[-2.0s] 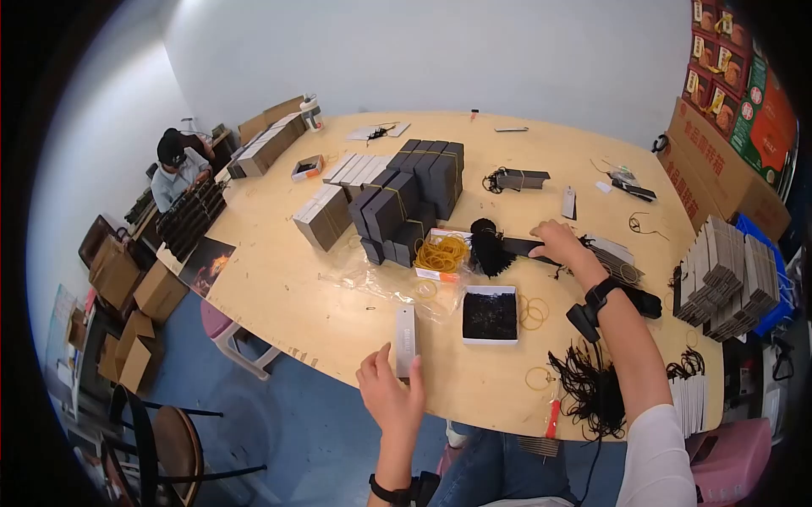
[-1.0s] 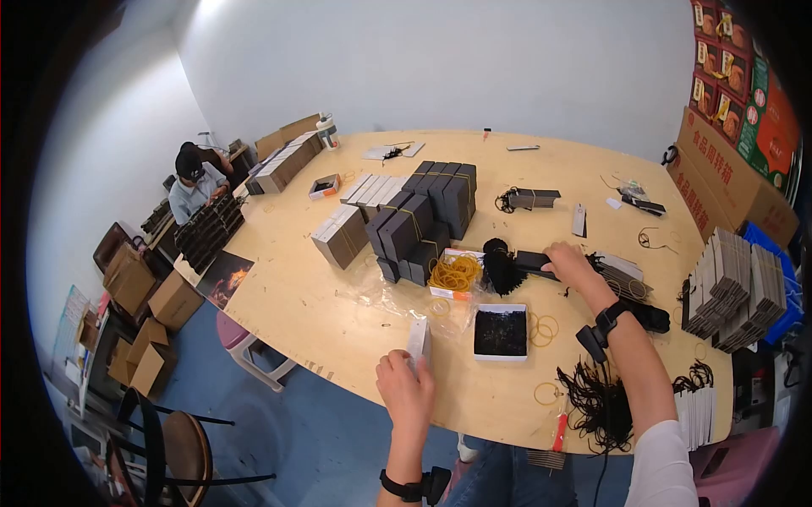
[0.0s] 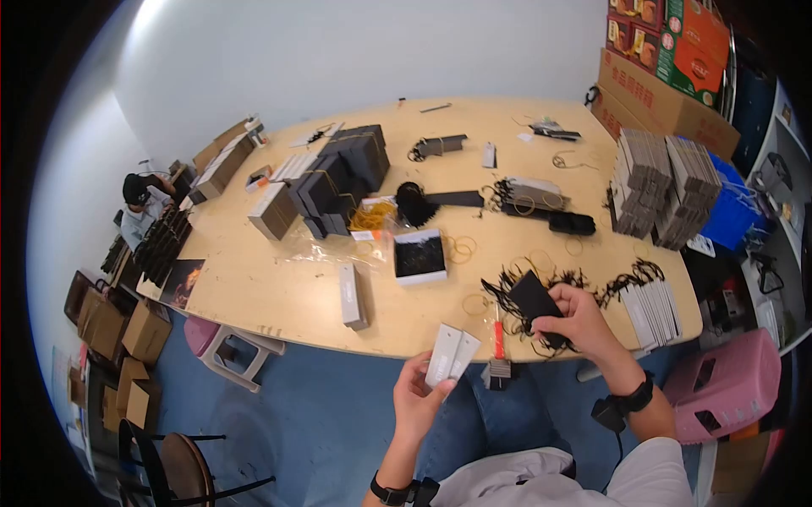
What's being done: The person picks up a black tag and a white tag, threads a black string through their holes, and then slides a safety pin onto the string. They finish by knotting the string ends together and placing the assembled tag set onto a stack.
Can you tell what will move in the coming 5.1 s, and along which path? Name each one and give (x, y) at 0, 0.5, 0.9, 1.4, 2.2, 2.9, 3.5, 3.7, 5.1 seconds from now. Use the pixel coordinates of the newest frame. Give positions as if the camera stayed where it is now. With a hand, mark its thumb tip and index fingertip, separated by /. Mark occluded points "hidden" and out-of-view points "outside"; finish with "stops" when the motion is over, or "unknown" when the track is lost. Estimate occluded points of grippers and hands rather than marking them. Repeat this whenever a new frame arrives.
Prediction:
small bunch of white tags: (450, 355) (473, 404) (482, 398) (487, 402) (487, 398) (485, 391) (490, 400) (495, 398) hidden
small bunch of black tags: (535, 302) (536, 393) (535, 395) (529, 397) (517, 387) (520, 400) (515, 386) (525, 381) (482, 201)
left hand: (450, 377)/(431, 355) (472, 418)/(461, 411) (484, 410)/(471, 406) (494, 409)/(484, 407) (491, 409)/(482, 398) (489, 398)/(477, 390) (490, 410)/(482, 409) (495, 408)/(489, 410) (489, 393)/(475, 392)
right hand: (535, 324)/(539, 310) (531, 407)/(532, 400) (533, 404)/(539, 396) (529, 407)/(537, 400) (509, 394)/(518, 390) (513, 407)/(520, 397) (509, 390)/(517, 386) (514, 390)/(519, 383) (532, 347)/(532, 340)

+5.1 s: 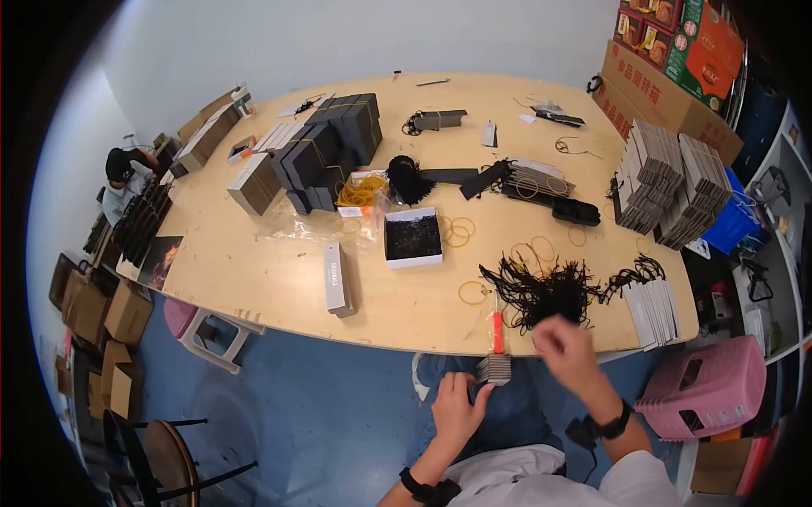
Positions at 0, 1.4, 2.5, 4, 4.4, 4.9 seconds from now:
black string: hidden hidden (507, 347) (495, 308) (487, 325) (484, 328)
left hand: (484, 385)/(469, 384) (489, 383)/(475, 356) (484, 373)/(478, 344) (453, 303)/(453, 300) (475, 330)/(475, 325) (476, 333)/(470, 321)
right hand: (535, 340)/(535, 332) (496, 384)/(505, 363) (531, 342)/(539, 339) (531, 322)/(539, 318) (497, 329)/(495, 318) (488, 328)/(491, 318)

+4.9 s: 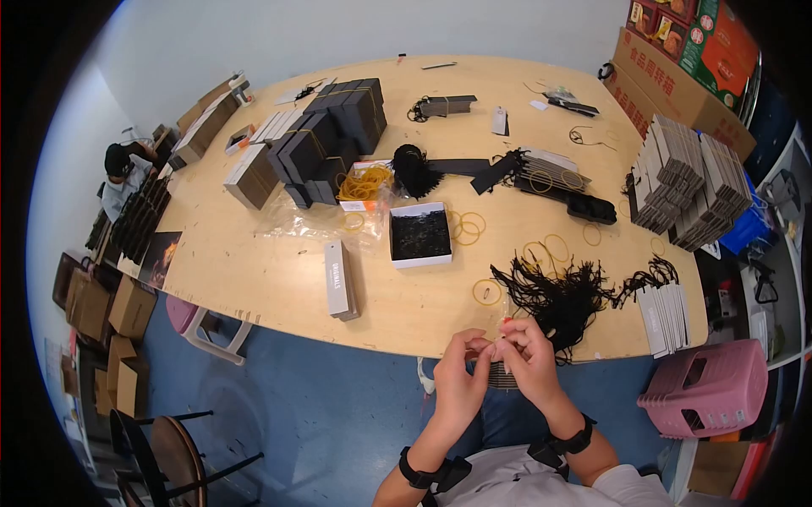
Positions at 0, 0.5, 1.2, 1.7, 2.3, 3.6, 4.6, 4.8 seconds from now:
black string: (496, 342) (500, 346) (501, 325) (518, 302) (491, 378) (506, 397) (511, 425) (513, 429)
left hand: (488, 347)/(482, 335) (494, 348)/(495, 342) (467, 325)/(464, 325) (437, 319)/(435, 321) (451, 387)/(449, 387) (493, 416)/(495, 410) (506, 422)/(506, 417) (510, 427)/(510, 421)
right hand: (500, 341)/(503, 331) (506, 344)/(507, 344) (547, 326)/(546, 317) (613, 274)/(610, 272) (533, 359)/(529, 355) (520, 392)/(519, 390) (513, 427)/(517, 415) (519, 431)/(520, 419)

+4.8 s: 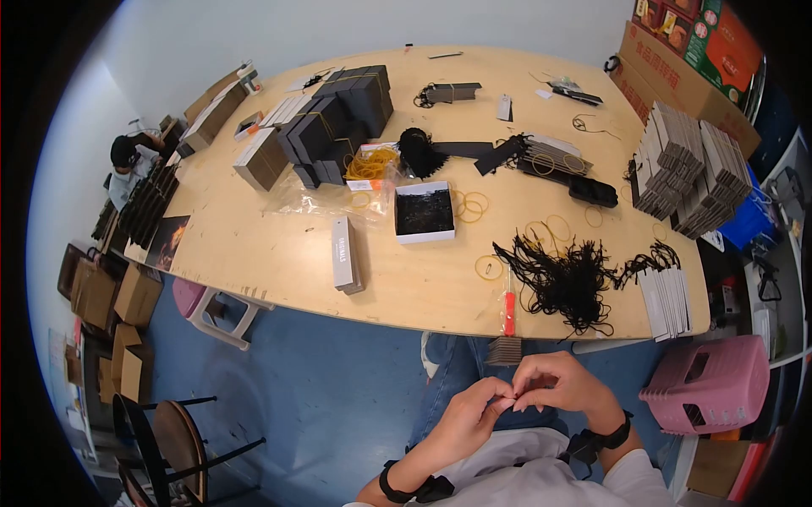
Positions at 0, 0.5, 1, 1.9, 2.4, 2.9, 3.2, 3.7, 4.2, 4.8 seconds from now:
black string: (513, 402) (516, 406) (504, 409) (499, 380) (495, 385) stops
left hand: (510, 400)/(510, 393) (514, 406)/(515, 401) (506, 400)/(506, 401) (488, 384)/(488, 392) (495, 388)/(495, 382) (494, 395)/(497, 392) stops
right hand: (519, 403)/(520, 391) (524, 404)/(520, 399) (515, 395)/(514, 391) (515, 378)/(518, 372) (509, 378)/(512, 373) (503, 384)/(504, 380) (501, 390)/(505, 383) (511, 382)/(508, 374) (504, 389)/(504, 379) (505, 390)/(502, 382)

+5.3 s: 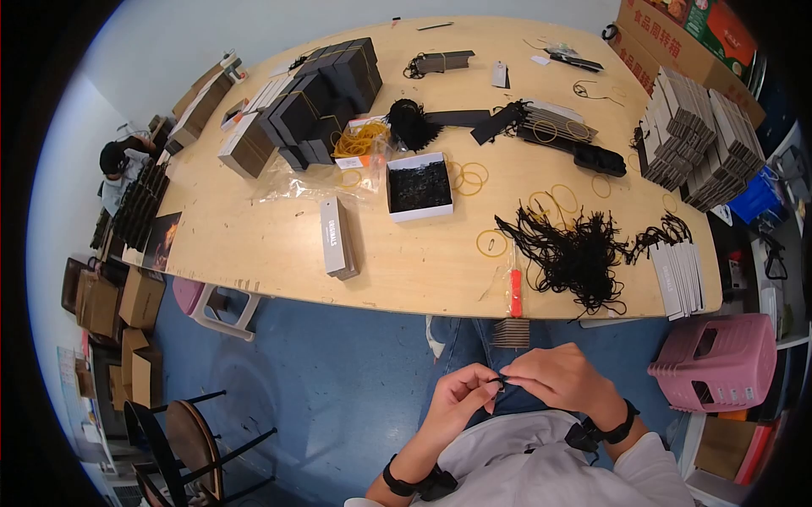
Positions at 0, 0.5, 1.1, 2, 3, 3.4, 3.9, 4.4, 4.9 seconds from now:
black string: (499, 379) (496, 378) (490, 371) (503, 379) (498, 382) (508, 388) (513, 393) stops
left hand: (493, 385)/(498, 383) (499, 387)/(503, 382) (494, 368)/(494, 365) (497, 384)/(502, 382) (502, 383)/(503, 381) (503, 389)/(505, 389) (504, 397)/(508, 398) (502, 398)/(505, 400) (504, 394)/(508, 393)
right hand: (517, 375)/(513, 365) (512, 384)/(509, 374) (511, 365)/(515, 358) (516, 380)/(514, 373) (529, 387)/(519, 374) (530, 389)/(529, 385) (529, 395)/(527, 392) (524, 399)/(527, 391) (524, 391)/(523, 386)

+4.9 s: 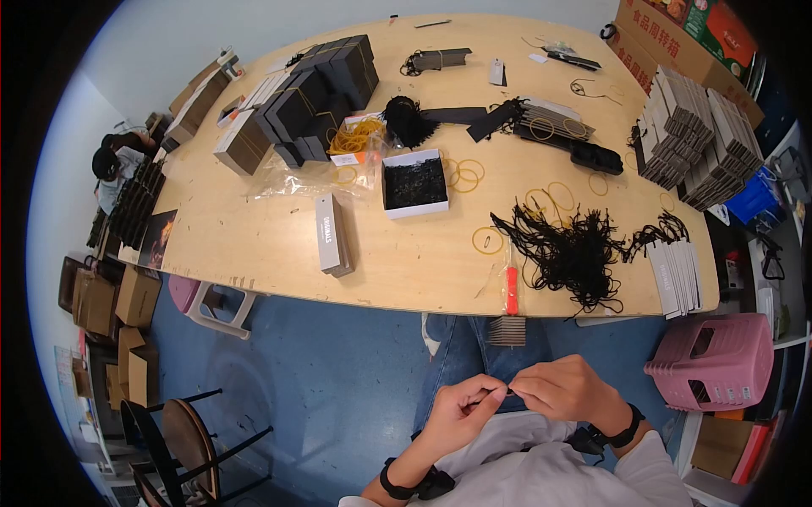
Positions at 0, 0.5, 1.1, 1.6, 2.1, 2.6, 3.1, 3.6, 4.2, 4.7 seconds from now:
black string: (509, 392) (512, 390) (517, 412) (538, 371) (547, 349) (536, 348) (526, 351) (527, 362) (525, 375) hidden
left hand: (499, 393)/(504, 392) (504, 393)/(512, 391) (507, 409)/(503, 397) (502, 375)/(499, 375) (505, 354)/(505, 348) (502, 352)/(502, 347) (503, 353)/(508, 345) (510, 359)/(509, 356) (504, 361)/(502, 357) (534, 408)/(535, 404)
right hand: (520, 389)/(519, 384) (515, 398)/(518, 381) (532, 412)/(536, 406) (572, 372)/(574, 370) (584, 350)/(585, 350) (567, 346)/(567, 347) (541, 356)/(538, 357) (545, 365)/(541, 364) (548, 373)/(546, 369) (540, 395)/(548, 388)

